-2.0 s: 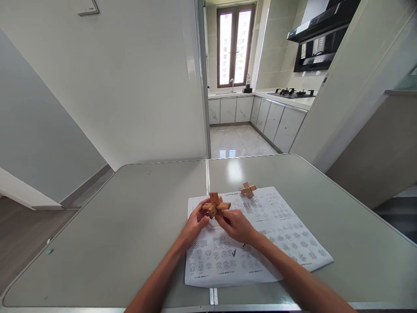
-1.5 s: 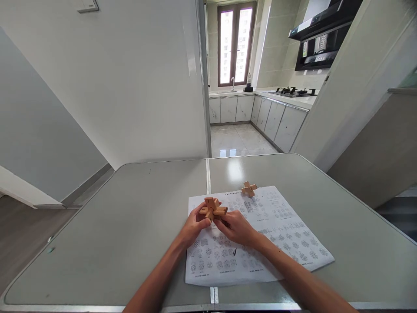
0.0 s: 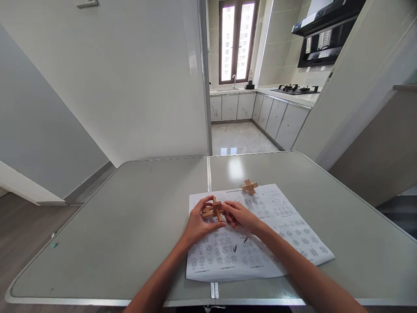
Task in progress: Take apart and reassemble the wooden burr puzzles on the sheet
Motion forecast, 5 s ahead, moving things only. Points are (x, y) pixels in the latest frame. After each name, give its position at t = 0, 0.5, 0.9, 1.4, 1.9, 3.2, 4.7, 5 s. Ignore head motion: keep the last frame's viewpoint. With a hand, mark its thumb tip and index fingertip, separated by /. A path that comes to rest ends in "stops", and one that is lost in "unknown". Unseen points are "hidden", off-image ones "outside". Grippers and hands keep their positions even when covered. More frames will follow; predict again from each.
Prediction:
dark notched wooden puzzle piece: (216, 209) (216, 210) (215, 211) (199, 202) (195, 204) hidden hidden hidden
brown notched wooden puzzle piece: (209, 211) (209, 212) (222, 207) (219, 195) (214, 198) (213, 207) (217, 208) (213, 201)
slotted wooden puzzle piece: (218, 211) (218, 212) (217, 201) (223, 196) (220, 200) (219, 212) (226, 209) (236, 199)
left hand: (226, 225)/(215, 198) (225, 225)/(219, 201) (224, 220)/(223, 211) (201, 198)/(200, 196) (201, 201)/(199, 202) (211, 205)/(212, 205) (211, 203)/(211, 209) (205, 197)/(204, 204)
right hand: (220, 203)/(224, 214) (221, 201)/(226, 217) (223, 198)/(227, 213) (232, 190)/(232, 205) (229, 193)/(230, 208) (225, 205)/(213, 203) (228, 204)/(222, 204) (237, 194)/(233, 195)

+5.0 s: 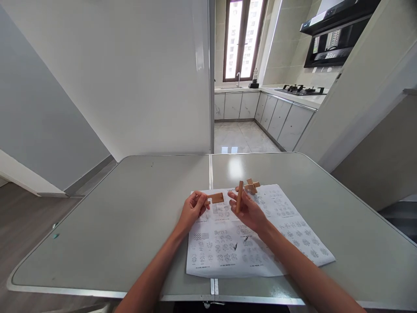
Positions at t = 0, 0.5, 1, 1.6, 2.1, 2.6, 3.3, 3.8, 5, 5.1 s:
brown notched wooden puzzle piece: (214, 198) (206, 198) (208, 200) hidden hidden (205, 195) stops
slotted wooden puzzle piece: (239, 197) (223, 205) (223, 204) (216, 204) (218, 196) stops
light wooden burr puzzle: (251, 186) (251, 186) (251, 186) (251, 186) (251, 186) (252, 185) (252, 183) (225, 194) (216, 207) (216, 208)
left hand: (207, 194)/(206, 201) (203, 197)/(203, 196) (209, 205)/(207, 204) (219, 214)/(218, 204) (213, 210)/(216, 204) (212, 209)/(217, 209) (212, 210)/(217, 210) (214, 205)/(211, 194) (224, 221)/(218, 199) (224, 221)/(219, 199)
right hand: (239, 192)/(235, 193) (222, 199)/(224, 208) (221, 200)/(227, 208) (220, 203)/(218, 197) (222, 203)/(220, 203) (242, 187)/(243, 180) (244, 189)/(244, 185) (232, 190)/(232, 200) (219, 215)/(220, 213) (219, 216)/(222, 212)

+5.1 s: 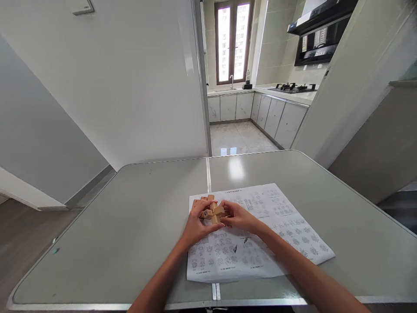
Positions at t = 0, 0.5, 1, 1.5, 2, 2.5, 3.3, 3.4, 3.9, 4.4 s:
left hand: (224, 225)/(218, 203) (225, 226)/(219, 202) (215, 211)/(218, 200) (194, 196)/(200, 207) (203, 198)/(207, 204) (206, 201)/(211, 206) (201, 198)/(206, 200) (197, 197)/(203, 201) (205, 200)/(207, 200) (206, 203)/(206, 199)
right hand: (218, 220)/(221, 215) (217, 221)/(220, 216) (214, 221)/(213, 211) (220, 213)/(217, 205) (217, 218)/(216, 206) (216, 215)/(213, 206) (213, 219)/(213, 219) (217, 209)/(217, 213) (224, 200)/(227, 209) (224, 204)/(223, 204)

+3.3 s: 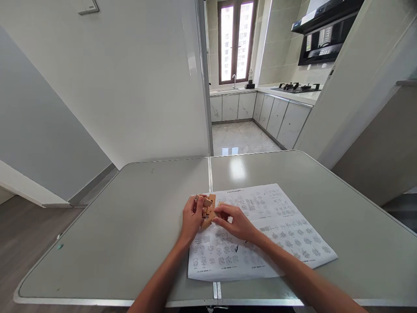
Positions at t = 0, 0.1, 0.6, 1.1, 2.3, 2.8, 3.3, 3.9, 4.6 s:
light wooden burr puzzle: (209, 213) (212, 213) (221, 210) stops
left hand: (203, 197)/(207, 199) (198, 195)/(204, 200) (207, 199)/(208, 199) (207, 202)/(208, 198) (203, 201)/(207, 198) (201, 204)/(206, 203) (186, 201)/(189, 206) stops
right hand: (214, 218)/(214, 218) (219, 208)/(218, 212) (226, 200)/(228, 208) (225, 203)/(224, 204) (224, 205)/(221, 203) (228, 201)/(226, 204) (215, 231)/(227, 241) stops

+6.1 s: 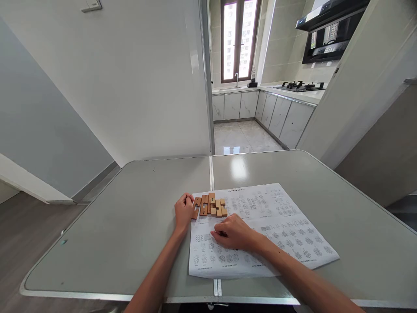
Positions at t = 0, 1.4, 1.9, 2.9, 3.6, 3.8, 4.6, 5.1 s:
dark notched wooden puzzle piece: (197, 208) (194, 202) (192, 202) (221, 192) (224, 191) (224, 191) (225, 191) (219, 193)
slotted wooden puzzle piece: (211, 202) (211, 202) (211, 202) (211, 202) (211, 204) (209, 204) (205, 203) (205, 195)
left hand: (189, 199)/(193, 203) (197, 200)/(192, 195) (195, 200)/(190, 203) (207, 206)/(209, 195) (214, 216)/(212, 192) (215, 214)/(210, 191) (211, 212)/(205, 191) (208, 201)/(199, 186)
right hand: (215, 233)/(227, 239) (215, 232)/(226, 240) (215, 232)/(226, 241) (222, 202)/(225, 212) (225, 199)/(228, 209) (225, 199)/(227, 209) (225, 198)/(227, 209) (223, 202)/(218, 207)

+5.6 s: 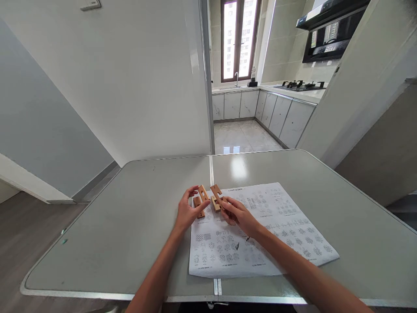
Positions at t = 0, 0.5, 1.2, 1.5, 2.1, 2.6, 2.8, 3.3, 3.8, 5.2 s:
dark notched wooden puzzle piece: (217, 194) (219, 192) (222, 192) (223, 192) (223, 196) (216, 233) (214, 235) (214, 236) hidden (233, 198)
brown notched wooden puzzle piece: (198, 206) (198, 206) (198, 206) (198, 206) (198, 206) (198, 206) (204, 214) (208, 220) (206, 212) (217, 202)
slotted wooden puzzle piece: (203, 195) (205, 204) (205, 203) (204, 203) (200, 194) (197, 192) (197, 192) (198, 191) (197, 190) (207, 200)
left hand: (208, 201)/(199, 187) (212, 213)/(205, 195) (211, 212)/(205, 194) (210, 211)/(203, 192) (206, 201)/(195, 185) (199, 192)/(194, 187) (199, 193)/(195, 188) (192, 191)/(198, 189) (187, 190)/(197, 189) (209, 213)/(207, 190)
right hand: (222, 202)/(224, 210) (224, 199)/(225, 207) (225, 200)/(229, 208) (227, 195)/(229, 207) (223, 205)/(221, 204) (211, 227)/(202, 218) (211, 231)/(203, 217) (214, 237)/(212, 227) (213, 213)/(217, 223) (225, 200)/(234, 211)

